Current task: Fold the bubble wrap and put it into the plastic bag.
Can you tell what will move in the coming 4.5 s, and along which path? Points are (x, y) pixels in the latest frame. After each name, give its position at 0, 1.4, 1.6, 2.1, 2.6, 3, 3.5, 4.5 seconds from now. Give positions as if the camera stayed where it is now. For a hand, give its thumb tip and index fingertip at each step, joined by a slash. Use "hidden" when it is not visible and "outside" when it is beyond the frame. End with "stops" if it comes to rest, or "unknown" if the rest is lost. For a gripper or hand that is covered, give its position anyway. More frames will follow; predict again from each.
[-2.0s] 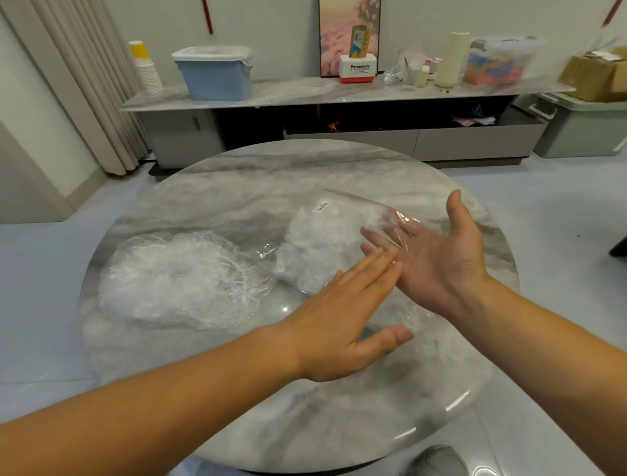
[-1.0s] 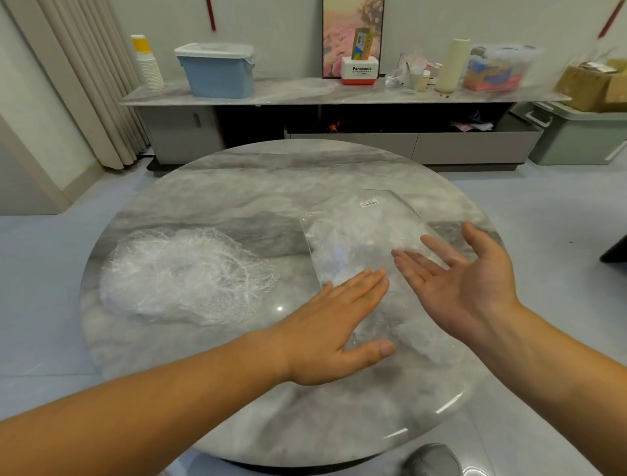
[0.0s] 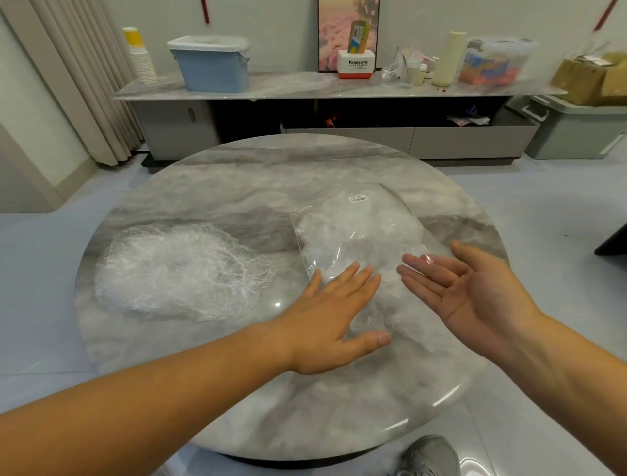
clear bubble wrap piece: (235, 275) (213, 272) (218, 279) (226, 330) (250, 326) (266, 342) (262, 366) (246, 370)
left hand: (386, 335)/(379, 273) (215, 328)/(228, 310) (222, 335)/(232, 302) (236, 371)/(249, 352) (242, 340)/(231, 319) (252, 350)/(240, 295) (256, 357)/(238, 283) (237, 345)/(222, 342)
right hand: (448, 243)/(418, 253) (286, 317)/(299, 311) (275, 327)/(284, 308) (275, 375)/(267, 361) (278, 346)/(272, 344) (271, 296)/(270, 297) (261, 347)/(257, 337) (262, 407)/(251, 370)

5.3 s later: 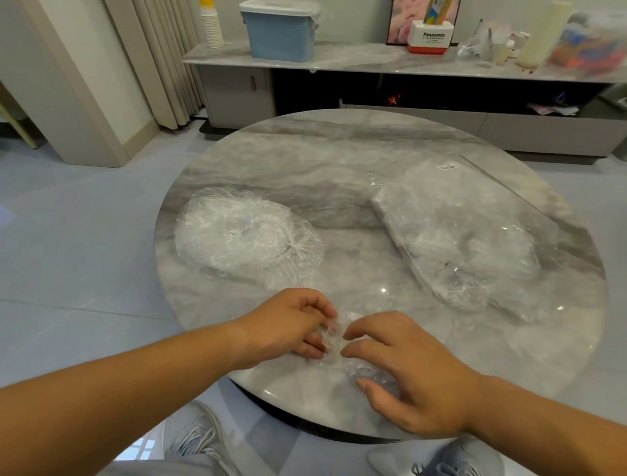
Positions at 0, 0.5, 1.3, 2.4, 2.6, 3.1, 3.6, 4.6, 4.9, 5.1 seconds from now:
clear plastic bag: (460, 236) (460, 236) (460, 236) (460, 236) (460, 236) (460, 236) (470, 225) (450, 232) (446, 237) (441, 235)
clear bubble wrap piece: (343, 348) (341, 342) (340, 304) (335, 333) (346, 311) (508, 287) (548, 277) (475, 237) (442, 212) (434, 212)
left hand: (313, 324)/(334, 319) (338, 324)/(333, 298) (335, 298)/(328, 294) (340, 319)/(343, 309) (341, 305)/(343, 285) (466, 251)/(453, 250) (536, 300)/(495, 259) (505, 315)/(478, 246) (504, 312)/(477, 249) (492, 305)/(468, 246)
right hand: (359, 378)/(342, 349) (351, 382)/(348, 372) (378, 294)/(362, 296) (368, 365)/(345, 329) (382, 282)/(353, 307) (574, 241)/(513, 276) (620, 261)/(547, 279) (546, 206)/(460, 221) (520, 175)/(442, 198) (514, 185)/(449, 202)

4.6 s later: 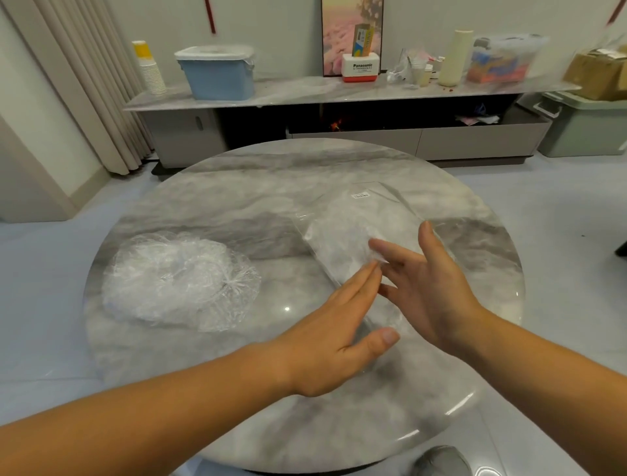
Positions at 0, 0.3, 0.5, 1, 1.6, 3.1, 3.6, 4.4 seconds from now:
clear plastic bag: (367, 250) (364, 255) (358, 255) (357, 257) (361, 254) (381, 248) stops
clear bubble wrap piece: (370, 257) (342, 236) (335, 237) (324, 235) (321, 239) hidden hidden hidden
clear bubble wrap piece: hidden hidden (222, 289) (222, 289) (222, 289) (216, 320) (238, 324) (236, 325)
left hand: (398, 329)/(378, 263) (391, 327)/(379, 267) (381, 322)/(371, 265) (377, 317)/(371, 264) (371, 330)/(369, 281) (259, 407)/(276, 361) (241, 404)/(267, 367) (245, 341)/(255, 324)
right hand: (422, 221)/(366, 241) (401, 195)/(349, 221) (399, 205)/(356, 224) (393, 197)/(340, 228) (426, 227)/(394, 244) (278, 366)/(279, 371) (294, 382)/(286, 371) (269, 374)/(264, 353)

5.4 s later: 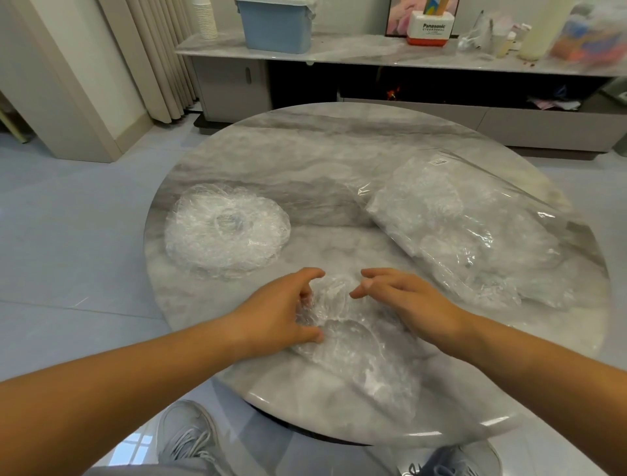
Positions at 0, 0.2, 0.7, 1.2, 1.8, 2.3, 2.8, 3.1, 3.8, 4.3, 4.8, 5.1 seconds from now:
clear bubble wrap piece: (358, 343) (364, 355) (328, 353) (326, 351) (324, 348) (336, 354) (341, 358) (339, 355) (362, 331) (336, 326) (344, 315) (361, 307)
left hand: (328, 336)/(325, 266) (334, 342)/(331, 268) (319, 356)/(321, 290) (305, 331)/(278, 321) (339, 310)/(322, 324) (328, 334)/(346, 324) (344, 341)/(333, 313) (338, 354)/(325, 338) (356, 330)/(358, 324) (343, 285)/(356, 313) (345, 314)/(344, 295) (365, 301)/(359, 279)
right hand: (359, 281)/(346, 298) (359, 281)/(354, 303) (357, 394)/(343, 363) (358, 412)/(331, 353) (328, 403)/(314, 365) (351, 399)/(334, 365) (356, 423)/(339, 393) (364, 396)/(345, 369) (401, 270)/(365, 286) (370, 397)/(339, 339) (386, 305)/(357, 317) (403, 281)/(368, 306)

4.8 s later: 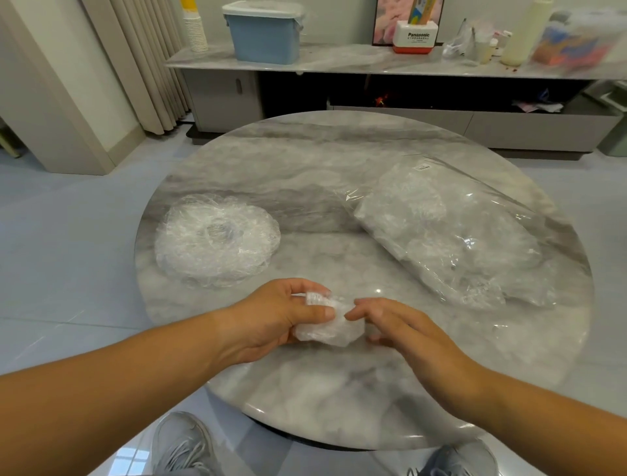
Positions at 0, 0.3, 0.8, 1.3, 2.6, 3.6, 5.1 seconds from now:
clear plastic bag: (451, 233) (451, 233) (451, 233) (447, 210) (456, 214) (455, 218) (444, 238)
clear bubble wrap piece: (330, 320) (345, 311) (566, 244) (581, 256) (467, 211) (441, 211) hidden
left hand: (332, 319)/(332, 300) (351, 305)/(346, 284) (466, 241)/(460, 255) (593, 266)/(553, 225) (554, 279)/(538, 226) (517, 304)/(509, 237) (264, 270)/(252, 274)
right hand: (370, 309)/(343, 321) (386, 285)/(354, 310) (622, 222)/(555, 245) outside/(555, 269) (606, 195)/(518, 206) outside/(531, 218) (346, 297)/(340, 277)

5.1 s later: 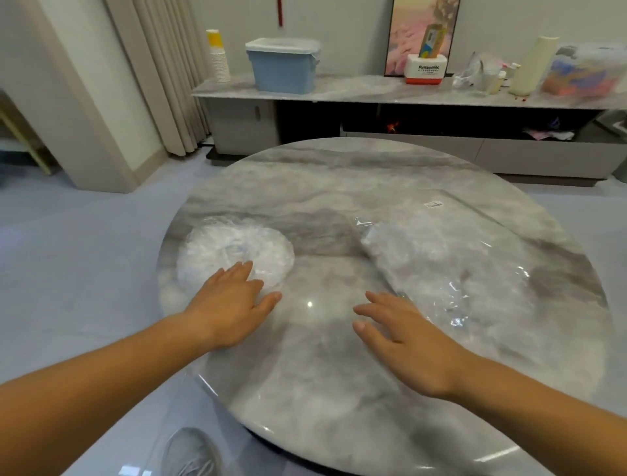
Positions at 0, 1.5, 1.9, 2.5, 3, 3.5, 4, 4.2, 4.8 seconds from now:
clear bubble wrap piece: (237, 255) (237, 260) (295, 271) (316, 322) (317, 322) (329, 345) (332, 357) (322, 365) (310, 371)
left hand: (277, 292)/(265, 295) (267, 295)/(263, 287) (306, 356)/(315, 314) (323, 364)/(339, 351) (303, 340)/(294, 314) (320, 355)/(303, 304) (325, 360)/(316, 311) (319, 371)/(319, 314) (307, 350)/(276, 353)
right hand: (356, 322)/(350, 301) (351, 323)/(356, 341) (349, 334)/(335, 325) (363, 355)/(359, 375) (342, 346)/(342, 358) (349, 342)/(340, 327) (346, 309)/(336, 317) (345, 356)/(335, 365) (336, 408)/(324, 376)

